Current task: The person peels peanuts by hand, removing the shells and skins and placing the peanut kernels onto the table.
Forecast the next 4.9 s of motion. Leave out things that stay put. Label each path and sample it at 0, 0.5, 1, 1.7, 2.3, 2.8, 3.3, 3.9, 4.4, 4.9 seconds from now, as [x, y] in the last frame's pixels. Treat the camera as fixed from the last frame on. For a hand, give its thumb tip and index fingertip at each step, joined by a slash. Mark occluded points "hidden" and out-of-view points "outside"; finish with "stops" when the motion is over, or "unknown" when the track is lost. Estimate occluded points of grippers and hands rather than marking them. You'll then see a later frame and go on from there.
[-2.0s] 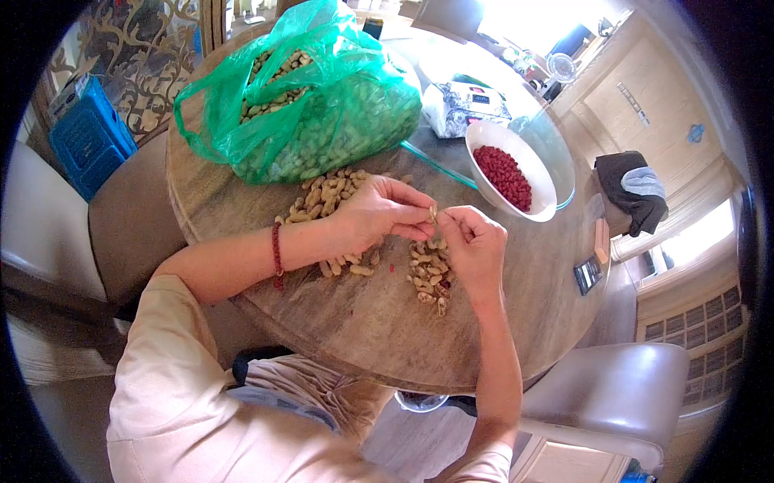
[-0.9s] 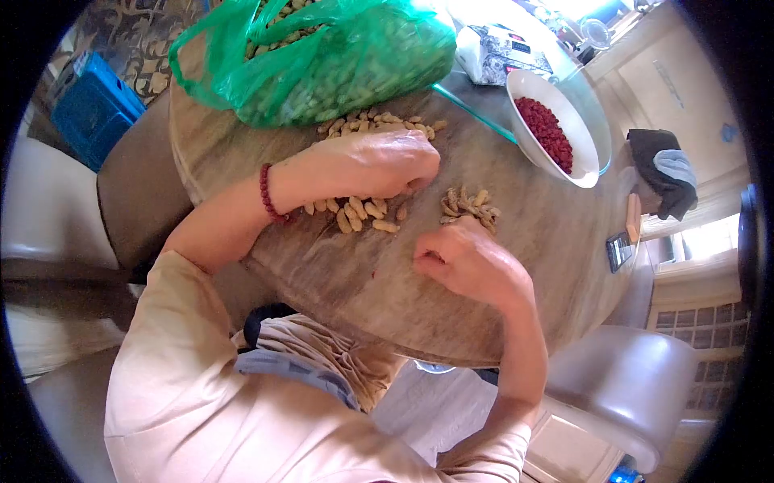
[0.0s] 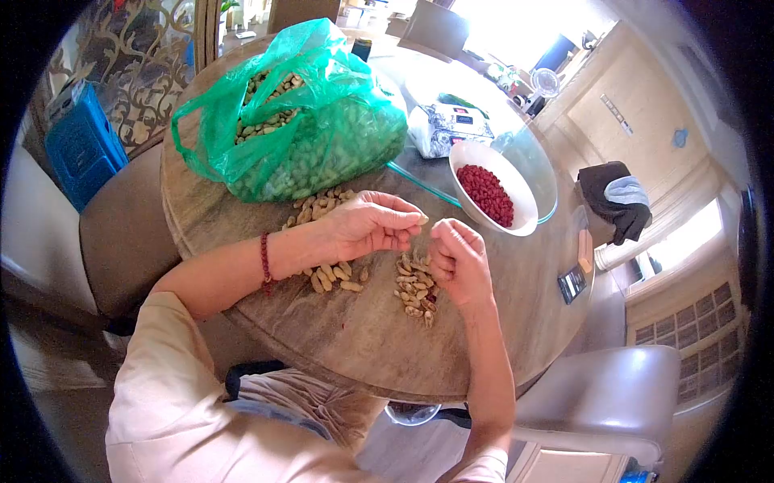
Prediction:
peanut in shell: [422, 220] [422, 230] [430, 241] [429, 234] [434, 248] [429, 251] [429, 238] [424, 234] [417, 228] [423, 259]
left hand: [414, 213]/[420, 215] [417, 230]/[423, 225] [422, 257]/[432, 239] [420, 237]/[432, 231] [422, 250]/[428, 246] [418, 253]/[425, 247] [419, 245]/[424, 236] [421, 228]/[423, 228] [408, 214]/[413, 217] [415, 241]/[416, 239]
right hand: [443, 230]/[436, 237] [425, 235]/[427, 228] [426, 240]/[436, 252] [428, 240]/[436, 236] [415, 263]/[429, 225] [405, 263]/[424, 232] [433, 244]/[432, 236] [433, 238]/[429, 231] [430, 236]/[429, 226] [432, 258]/[439, 257]

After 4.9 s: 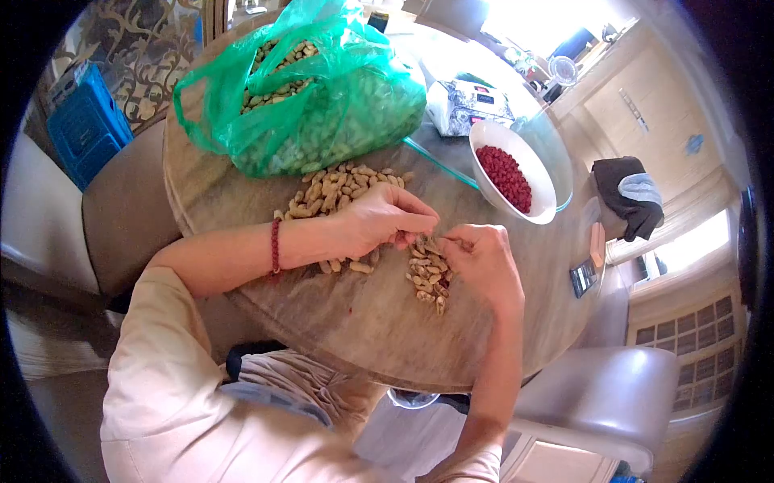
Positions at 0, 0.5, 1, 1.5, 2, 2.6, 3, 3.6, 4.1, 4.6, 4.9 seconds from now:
peanut in shell: [374, 257] [374, 257] [374, 257] [374, 257] [374, 257] [376, 248] [437, 201] [443, 210] [439, 207] [441, 202] [444, 203]
left hand: [432, 222]/[433, 221] [424, 177]/[453, 176] [436, 186]/[454, 158] [436, 175]/[450, 144] [413, 189]/[413, 177] [408, 186]/[410, 176] [428, 188]/[435, 178] [436, 211]/[444, 200] [434, 207]/[440, 202] [432, 205]/[441, 199] [433, 208]/[449, 195]
right hand: [448, 242]/[455, 241] [451, 205]/[422, 235] [502, 202]/[483, 203] [572, 155]/[550, 152] [508, 196]/[499, 200] [381, 252]/[386, 241] [438, 206]/[427, 200] [451, 208]/[440, 199] [434, 214]/[432, 209] [446, 211]/[451, 204] [448, 212]/[451, 203]

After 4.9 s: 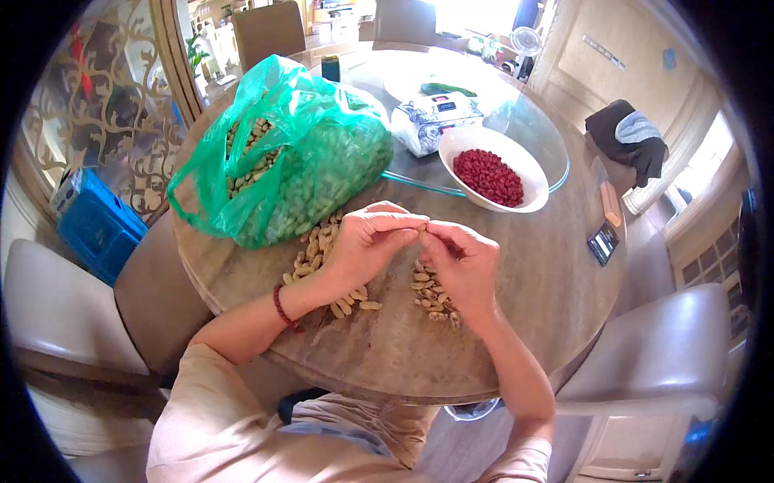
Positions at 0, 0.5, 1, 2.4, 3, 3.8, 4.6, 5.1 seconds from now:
peanut in shell: hidden hidden [386, 208] [386, 208] [386, 208] [416, 236] [440, 243] [426, 239]
left hand: [412, 235]/[423, 219] [413, 238]/[417, 224] [413, 241]/[422, 226] [404, 227]/[412, 227] [382, 240]/[383, 232] [401, 224]/[407, 226] [422, 268]/[437, 239] [417, 250]/[418, 242]
right hand: [426, 235]/[427, 226] [427, 237]/[424, 228] [429, 237]/[425, 229] [425, 234]/[421, 235] [442, 263]/[446, 258] [414, 252]/[417, 235] [429, 248]/[443, 253] [421, 242]/[424, 252]

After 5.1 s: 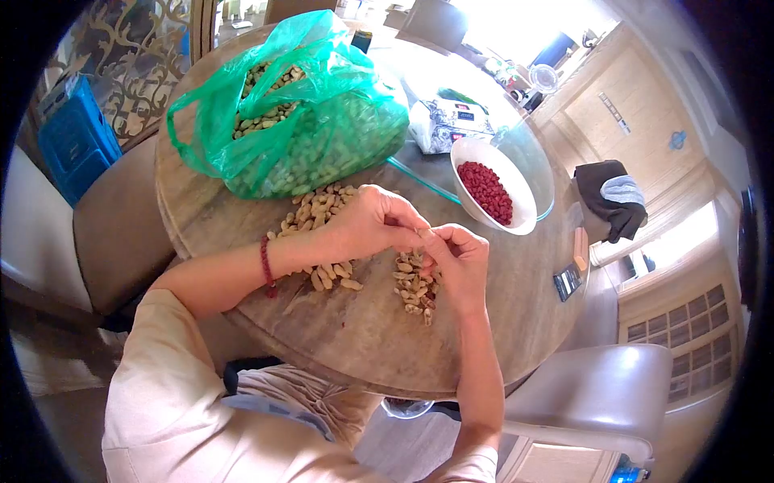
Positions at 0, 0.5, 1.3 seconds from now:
left hand: [418, 241]/[421, 234] [418, 214]/[427, 211] [385, 204]/[392, 193]
right hand: [424, 234]/[423, 244] [435, 226]/[424, 224] [430, 267]/[432, 261]

